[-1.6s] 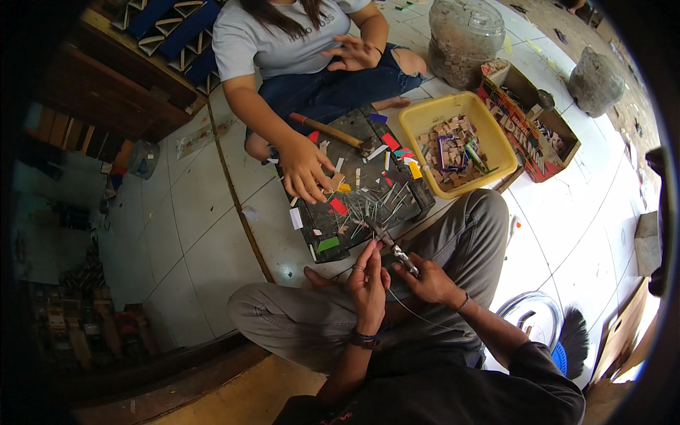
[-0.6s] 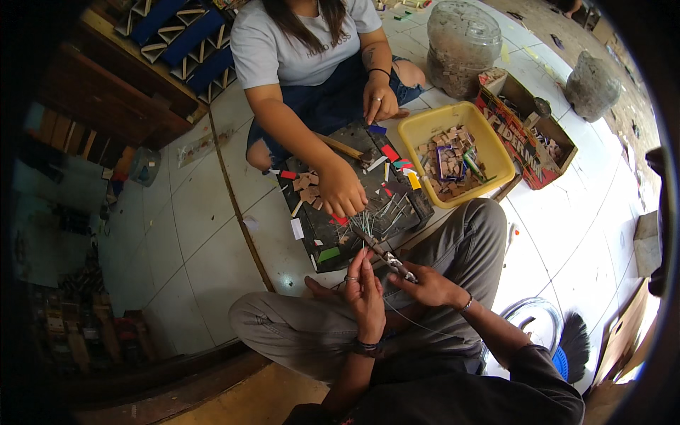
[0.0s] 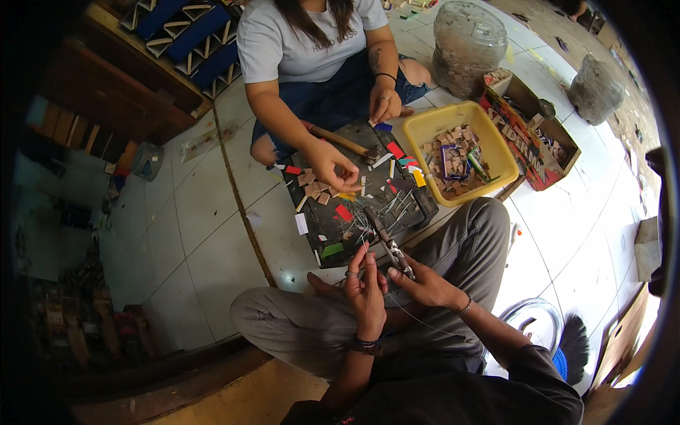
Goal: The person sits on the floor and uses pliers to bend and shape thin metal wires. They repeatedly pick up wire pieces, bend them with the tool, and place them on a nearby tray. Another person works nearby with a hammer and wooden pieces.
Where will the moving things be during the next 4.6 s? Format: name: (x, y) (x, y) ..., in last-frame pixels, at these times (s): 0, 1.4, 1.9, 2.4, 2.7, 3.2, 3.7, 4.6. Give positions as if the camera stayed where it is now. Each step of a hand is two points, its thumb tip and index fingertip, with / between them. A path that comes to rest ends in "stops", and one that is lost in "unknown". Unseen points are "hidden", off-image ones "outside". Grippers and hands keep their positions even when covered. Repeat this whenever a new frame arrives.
metal pliers: (390, 245) (407, 271) (399, 261) (389, 250) (388, 251) (383, 251) (403, 243) (400, 249)
long thin metal wire: (405, 310) (378, 278) (367, 270) (357, 265) (355, 266) (354, 277) (391, 301) (399, 309)
left hand: (370, 259)/(366, 245) (334, 244)/(343, 246) (313, 235)/(322, 235) (336, 241)/(338, 231) (336, 242)/(338, 230) (338, 251)/(337, 239) (370, 239)/(369, 236) (384, 244)/(382, 239)
right hand: (393, 273)/(395, 255) (400, 294)/(401, 276) (394, 288)/(395, 268) (377, 285)/(377, 264) (375, 285)/(376, 264) (374, 285)/(376, 266) (408, 271)/(410, 238) (406, 276)/(406, 246)

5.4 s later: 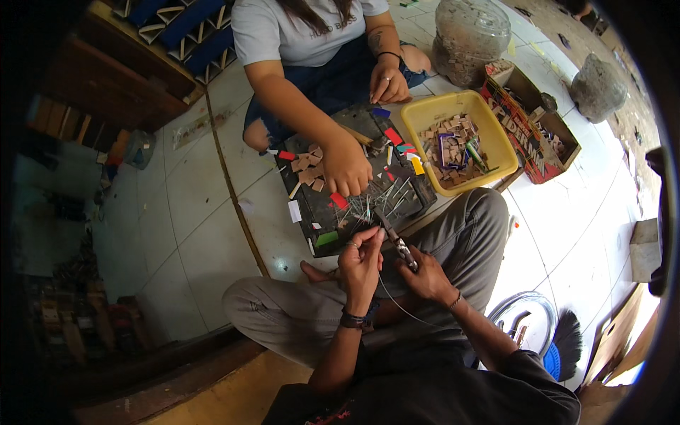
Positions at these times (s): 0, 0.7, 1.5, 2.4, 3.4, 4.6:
metal pliers: (397, 242) (409, 252) (416, 247) (404, 231) (405, 235) (433, 262)
long thin metal wire: (394, 302) (384, 275) (390, 269) (411, 304) (412, 304) (411, 282)
left hand: (382, 234)/(380, 230) (366, 243)/(361, 227) (375, 239)/(379, 235) (384, 237)/(386, 229) (385, 236)/(386, 229) (361, 248)/(364, 236)
right hand: (400, 264)/(409, 261) (397, 280)/(400, 272) (397, 277)/(397, 270) (410, 258)/(409, 223) (409, 256)/(417, 249) (431, 289)/(431, 272)

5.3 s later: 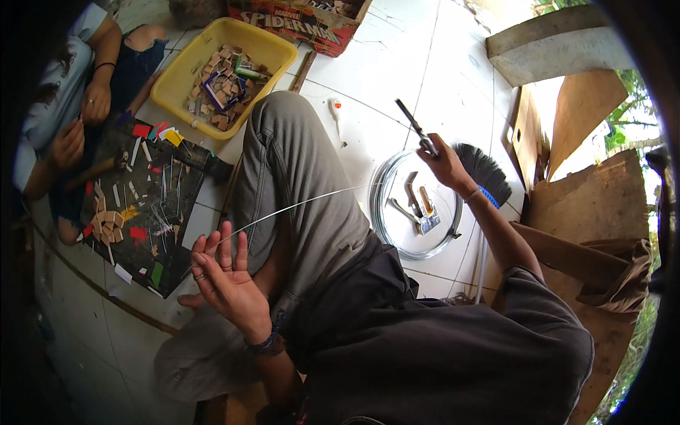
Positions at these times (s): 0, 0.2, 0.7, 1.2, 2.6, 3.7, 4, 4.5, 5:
metal pliers: (418, 130) (455, 156) (458, 183) (469, 191) (464, 215) stops
long thin metal wire: (295, 205) (296, 205) (317, 161) (414, 110) (379, 206) (384, 250) (383, 229) (365, 246) (339, 245)
left hand: (199, 258)/(204, 236) (206, 253)/(214, 231) (243, 171)/(262, 153) (419, 122)/(406, 89) (390, 239)/(388, 244) (407, 283)/(399, 275) (399, 268)/(394, 268) (330, 233)/(328, 234) (416, 283)/(412, 277)
right hand: (421, 152)/(425, 145) (453, 174)/(458, 168) (451, 198)/(460, 196) (465, 200)/(470, 198) (452, 223)/(456, 227) stops

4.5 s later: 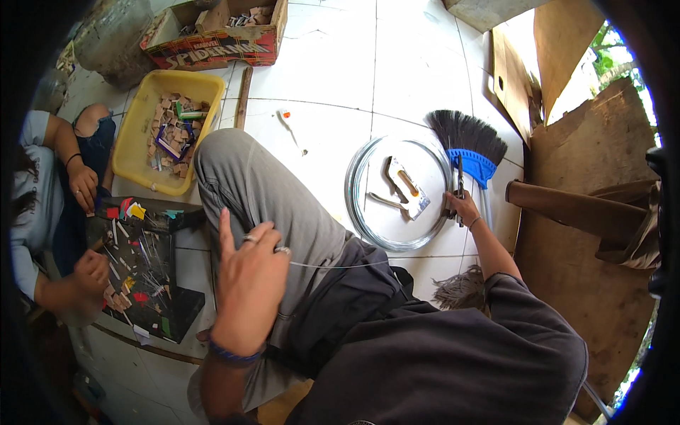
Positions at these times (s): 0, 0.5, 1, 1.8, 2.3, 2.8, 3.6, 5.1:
metal pliers: (460, 187) (459, 188) (459, 187) (460, 188) (459, 187) (460, 188) hidden (196, 325)
long thin metal wire: (329, 267) (327, 253) (289, 247) (293, 245) (321, 233) (286, 274) hidden (275, 346)
left hand: (290, 264)/(291, 263) (414, 274)/(409, 268) (361, 281)/(366, 280) (407, 274)/(397, 266) (388, 279)/(393, 278) (364, 301)/(369, 280) (290, 210)/(274, 203) (182, 327)/(184, 301)
right hand: (446, 192)/(453, 194) (446, 193)/(453, 195) (446, 192)/(453, 195) (446, 192)/(455, 195) (445, 190)/(453, 193) (450, 199)/(458, 199) (470, 179)/(477, 177) (221, 346)/(216, 342)

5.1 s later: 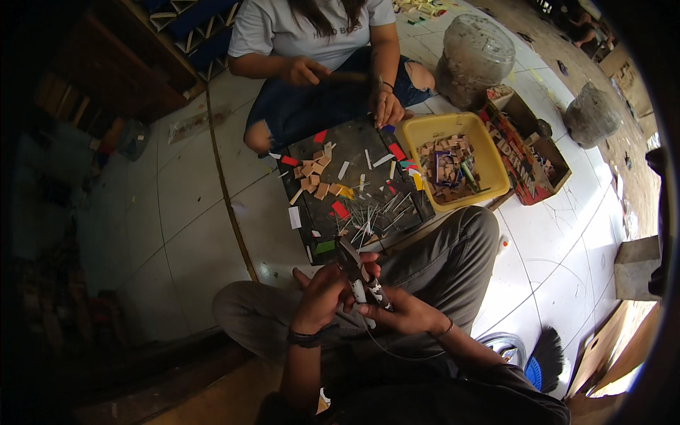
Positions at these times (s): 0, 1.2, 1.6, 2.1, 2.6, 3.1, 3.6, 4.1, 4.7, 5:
metal pliers: (360, 278) (374, 256) (373, 252) (366, 274) (382, 270) (379, 264) (375, 269) (369, 261) stops
long thin metal wire: (388, 352) (390, 332) (389, 332) (373, 334) (381, 337) (376, 327) (371, 317) (377, 322) stops
left hand: (347, 265)/(365, 255) (362, 260)/(357, 243) (360, 260)/(357, 245) (339, 241)/(353, 238) (345, 242)/(355, 234) (360, 253)/(356, 241) (350, 261)/(346, 248) stops
right hand: (362, 311)/(351, 302) (373, 283)/(374, 259) (373, 283)/(379, 260) (369, 296)/(374, 265) (384, 298)/(397, 280) (381, 296)/(381, 283) (375, 300)/(382, 293) (373, 295)/(383, 290) (372, 292)/(385, 288) (373, 293)/(378, 293)

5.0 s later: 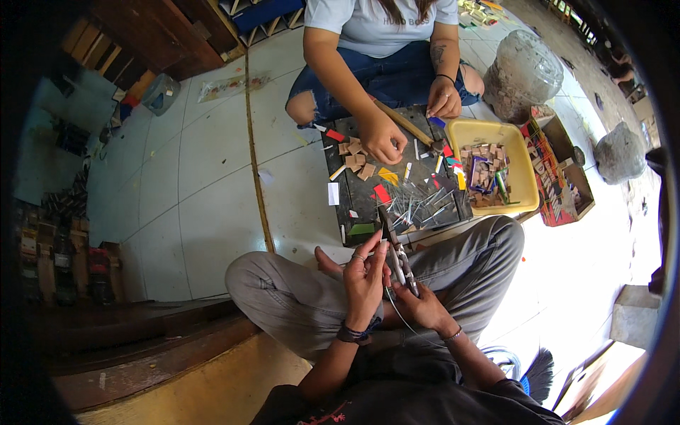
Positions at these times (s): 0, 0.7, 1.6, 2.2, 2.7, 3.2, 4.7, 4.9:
right hand: (396, 284)/(398, 286) (396, 289)/(393, 301) (396, 285)/(389, 291) (399, 289)/(396, 267) (397, 302)/(396, 273) (398, 303)/(399, 269) (400, 295)/(409, 278) (398, 298)/(407, 285)

